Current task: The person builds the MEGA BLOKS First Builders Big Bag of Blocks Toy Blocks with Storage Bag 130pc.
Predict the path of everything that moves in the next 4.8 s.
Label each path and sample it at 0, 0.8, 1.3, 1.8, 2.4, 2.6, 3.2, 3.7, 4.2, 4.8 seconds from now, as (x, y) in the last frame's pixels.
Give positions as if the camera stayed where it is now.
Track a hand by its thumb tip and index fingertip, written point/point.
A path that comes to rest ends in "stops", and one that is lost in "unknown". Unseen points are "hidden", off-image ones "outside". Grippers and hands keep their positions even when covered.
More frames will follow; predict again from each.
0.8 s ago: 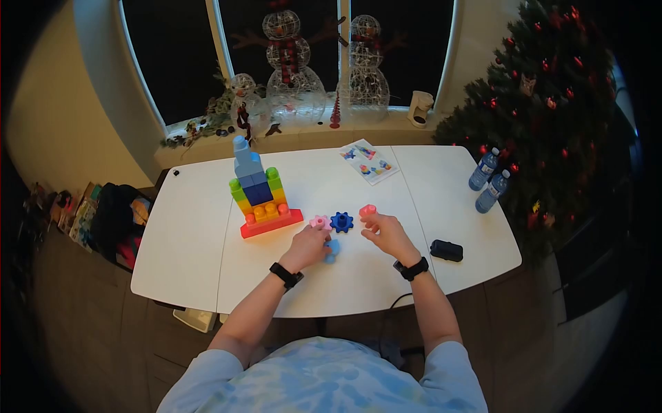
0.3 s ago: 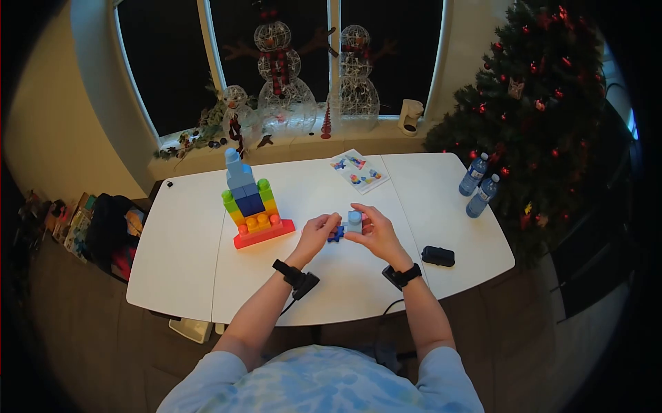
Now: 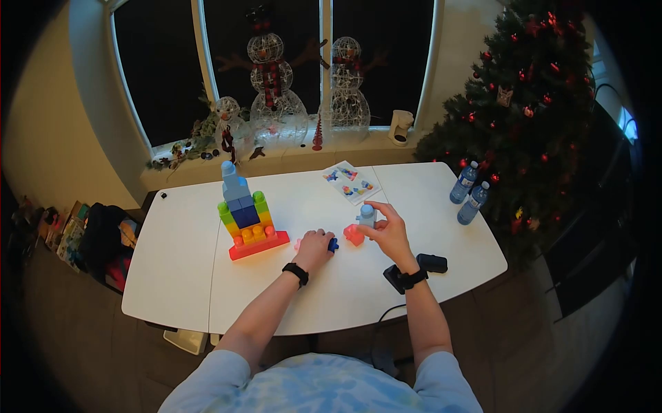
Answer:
light blue block with axle peg: (367, 216) (327, 217) (325, 222) (280, 254) hidden hidden hidden hidden hidden hidden
dark blue gear piece: (332, 244) (304, 224) (304, 228) (265, 257) (271, 263) (271, 263) (271, 263) (271, 263) (271, 263) (284, 262)
light pink gear piece: (299, 245) (299, 245) (299, 245) (299, 245) (307, 239) (309, 237) (317, 231) (311, 227) (304, 231) (315, 250)
coral red block with axle peg: (354, 234) hidden hidden (349, 233) (350, 236) (352, 229) (347, 213) (328, 218) (317, 225) (325, 241)
left hand: (329, 252)/(333, 235) (299, 222)/(307, 211) (314, 235)/(308, 215) (281, 264)/(265, 241) (311, 250)/(308, 239) (312, 249)/(309, 245) (323, 242)/(320, 219) (308, 231)/(310, 209) (315, 246)/(307, 216) (300, 269)/(295, 232)
right hand: (358, 226)/(366, 201) (323, 224)/(328, 206) (322, 230)/(325, 214) (345, 230)/(347, 211) (348, 246)/(348, 230) (345, 242)/(351, 223) (345, 210)/(341, 207) (323, 219)/(324, 210) (311, 233)/(315, 213) (316, 253)/(320, 238)

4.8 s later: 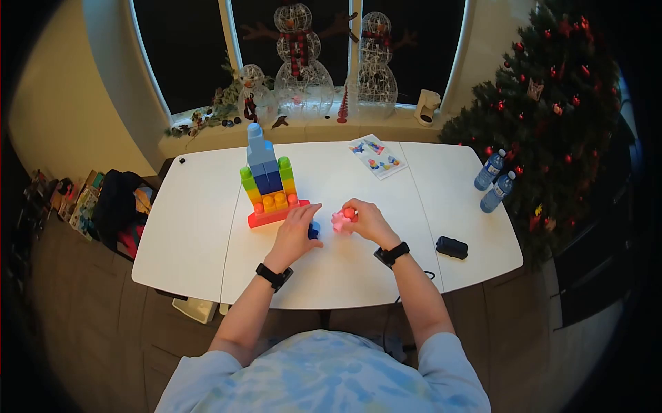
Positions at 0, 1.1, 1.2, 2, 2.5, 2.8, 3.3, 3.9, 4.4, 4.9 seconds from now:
dark blue gear piece: (313, 230) (273, 197) (276, 195) (275, 194) (255, 199) (248, 202) (235, 201) (232, 196) (234, 195) (234, 201)
light pink gear piece: (339, 222) (340, 227) (340, 225) (339, 229) (337, 231) (300, 204) (285, 202) stops
coral red block with axle peg: (349, 214) (341, 217) (341, 217) (339, 218) (341, 219) (306, 193) (280, 192) stops
left hand: (321, 241)/(320, 202) (263, 213)/(256, 184) (265, 212)/(257, 183) (269, 217)/(261, 189) (271, 222)/(258, 191) (267, 222)/(256, 191) (266, 219)/(257, 191) stops
right hand: (339, 225)/(345, 210) (344, 227)/(340, 208) (345, 228)/(340, 208) (340, 223)/(337, 209) (336, 224)/(339, 211) (302, 199)/(308, 184) (287, 195)/(289, 181) (285, 194)/(282, 179) (280, 189)/(281, 182) (283, 196)/(279, 186)

